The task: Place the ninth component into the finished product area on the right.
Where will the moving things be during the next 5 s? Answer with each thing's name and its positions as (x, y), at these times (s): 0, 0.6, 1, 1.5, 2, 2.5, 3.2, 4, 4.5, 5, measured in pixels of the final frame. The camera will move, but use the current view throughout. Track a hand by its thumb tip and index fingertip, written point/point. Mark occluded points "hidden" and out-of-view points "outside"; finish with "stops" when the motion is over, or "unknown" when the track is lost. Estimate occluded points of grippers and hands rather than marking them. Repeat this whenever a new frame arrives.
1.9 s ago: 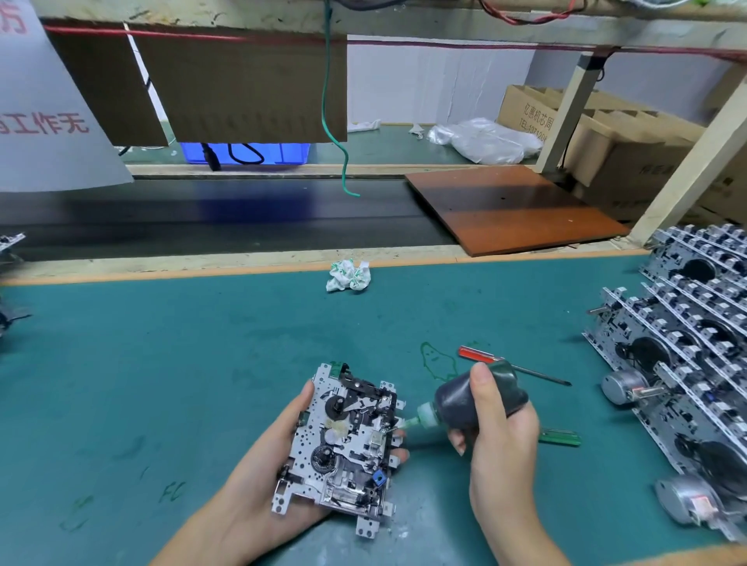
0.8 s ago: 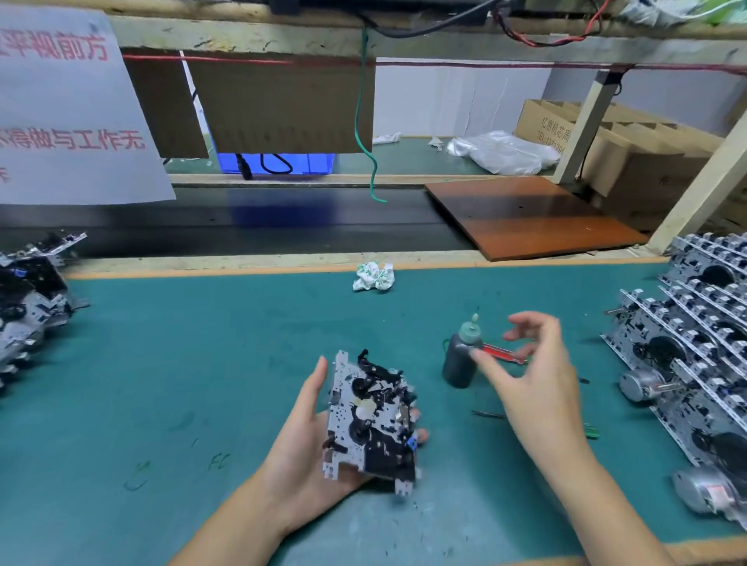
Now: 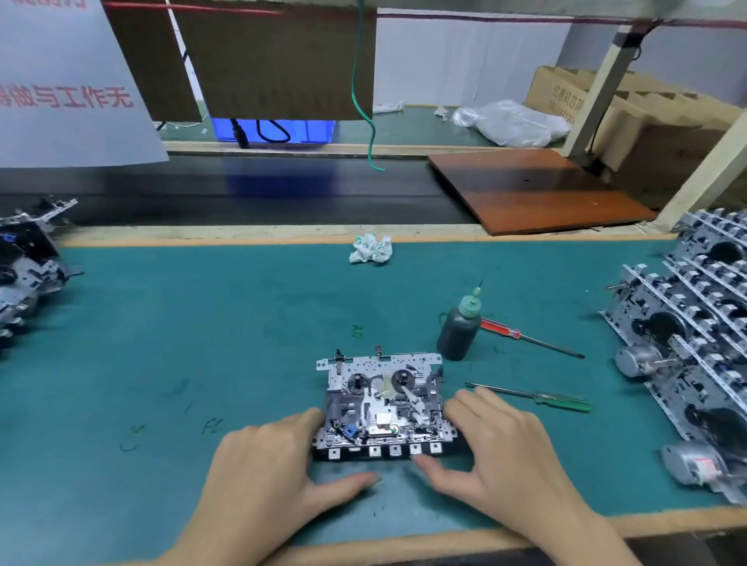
metal cassette mechanism with motor: (384, 406) (386, 411) (385, 410) (387, 408) (386, 410) (388, 405) (390, 410) (376, 447) (387, 450) (396, 450)
left hand: (382, 493)/(312, 452) (384, 463)/(311, 472) (391, 490)/(307, 470) (364, 491)/(299, 469) (363, 489)/(306, 472) (366, 446)/(310, 461) (373, 498)/(297, 467) (324, 411)/(318, 387) (384, 416)/(413, 407) (392, 415)/(421, 402)
right hand: (414, 453)/(459, 444) (414, 456)/(463, 446) (412, 451)/(463, 447) (401, 458)/(462, 456) (403, 464)/(460, 448) (415, 469)/(465, 449) (416, 467)/(470, 461) (423, 462)/(433, 436) (383, 464)/(397, 430) (421, 467)/(423, 416)

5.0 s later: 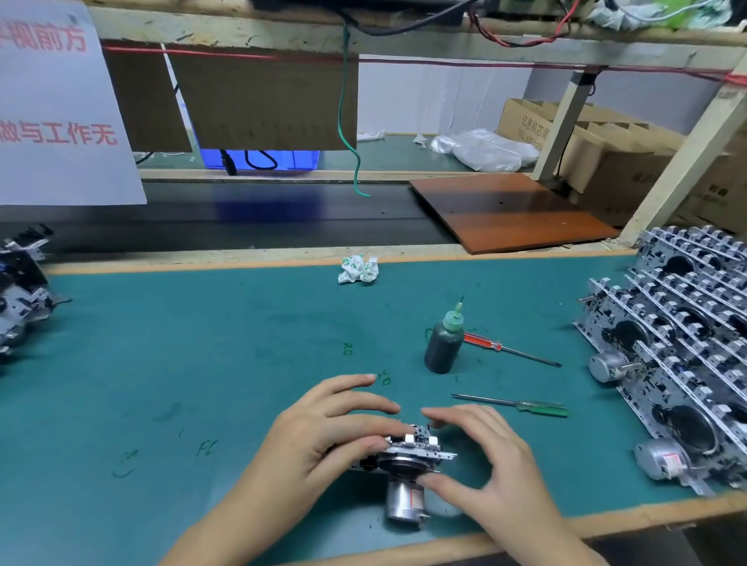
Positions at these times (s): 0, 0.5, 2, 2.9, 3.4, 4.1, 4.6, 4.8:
metal cassette mechanism with motor: (391, 459) (397, 460) (646, 242) (652, 267) hidden hidden hidden hidden
metal cassette mechanism with motor: (16, 273) hidden hidden hidden hidden outside (38, 266) (213, 290)
left hand: (386, 423)/(413, 411) (386, 428)/(418, 405) (621, 192)/(624, 190) (622, 252)/(636, 226) (295, 313)/(301, 288) outside outside (173, 314)/(175, 272)
right hand: (414, 474)/(415, 426) (429, 474)/(435, 436) (626, 206)/(649, 215) (637, 208)/(651, 204) (292, 280)/(293, 284) (4, 295)/outside (66, 244)/(78, 208) (251, 266)/(250, 262)

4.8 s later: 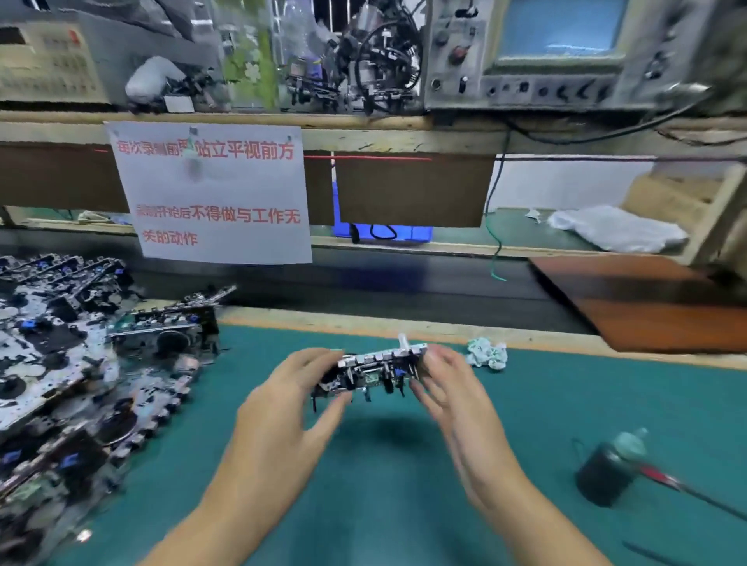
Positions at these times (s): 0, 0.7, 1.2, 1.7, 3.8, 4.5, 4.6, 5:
metal cassette mechanism with motor: (371, 371) (556, 556) (560, 554) (575, 562) (492, 534) (500, 537) (500, 535) outside
left hand: (344, 395)/(351, 354) outside/(516, 460) outside/(536, 460) outside/(529, 467) (460, 457)/(489, 488) (473, 459)/(499, 494) (472, 459)/(506, 495) (526, 461)/(591, 554)
right hand: (419, 358)/(410, 349) outside/(635, 545) outside/(618, 551) outside/(648, 550) (551, 554)/outside (550, 554)/outside (548, 551)/outside outside/(593, 519)

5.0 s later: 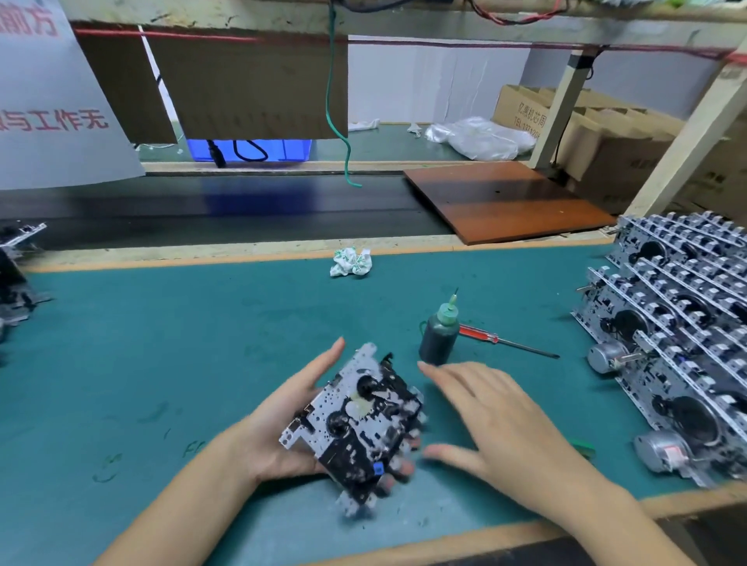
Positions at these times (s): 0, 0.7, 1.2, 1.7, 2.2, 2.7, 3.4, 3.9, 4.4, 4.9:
metal cassette mechanism with motor: (360, 426) (374, 419) (374, 413) (379, 417) (366, 399) (362, 393) (359, 393) (360, 392) (350, 377) (339, 347)
dark oil bottle with green nozzle: (440, 336) (440, 336) (440, 336) (440, 336) (440, 336) (466, 335) (472, 383) (469, 386) (452, 322) (447, 318)
left hand: (350, 339)/(407, 400) (373, 474)/(305, 488) (370, 474)/(293, 465) (378, 505)/(307, 474) (364, 440)/(286, 454) (362, 435)/(293, 453) (361, 437)/(293, 454) (364, 432)/(290, 455) (343, 390)/(275, 427) (325, 320)/(317, 309)
right hand: (413, 440)/(419, 376) (401, 471)/(448, 446) (400, 455)/(448, 445) (398, 458)/(450, 445) (439, 370)/(457, 370) (449, 334)/(465, 320) (462, 364)/(472, 362) (468, 368)/(460, 365) (434, 340)/(463, 311) (361, 350)/(379, 280)

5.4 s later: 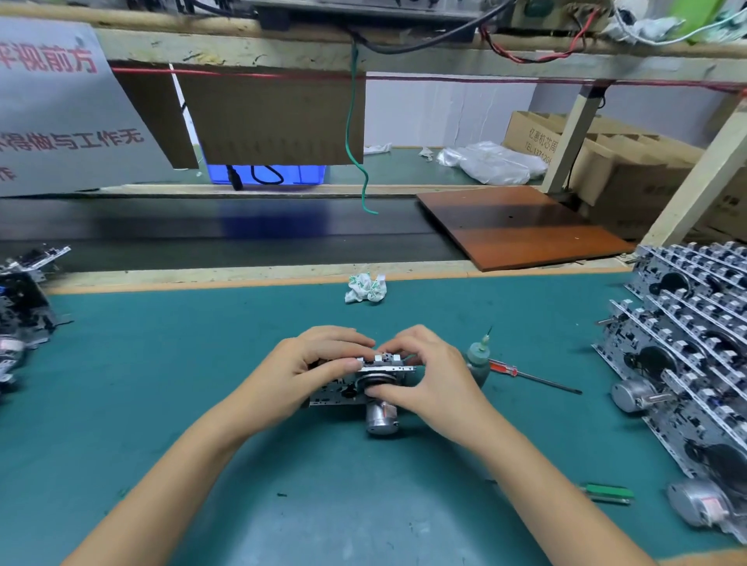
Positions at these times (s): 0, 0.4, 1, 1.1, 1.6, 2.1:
metal cassette mechanism with motor: (364, 384) (365, 384) (368, 383) (369, 382) (368, 384) (527, 405)
left hand: (366, 362)/(382, 360) (361, 360)/(384, 356) (366, 362)/(384, 360) (364, 364)/(385, 362) (361, 360)/(386, 359) (546, 369)/(569, 371)
right hand: (363, 387)/(369, 357) (393, 400)/(390, 371) (367, 385)/(378, 357) (366, 388)/(378, 361) (386, 391)/(415, 339) (610, 410)/(602, 410)

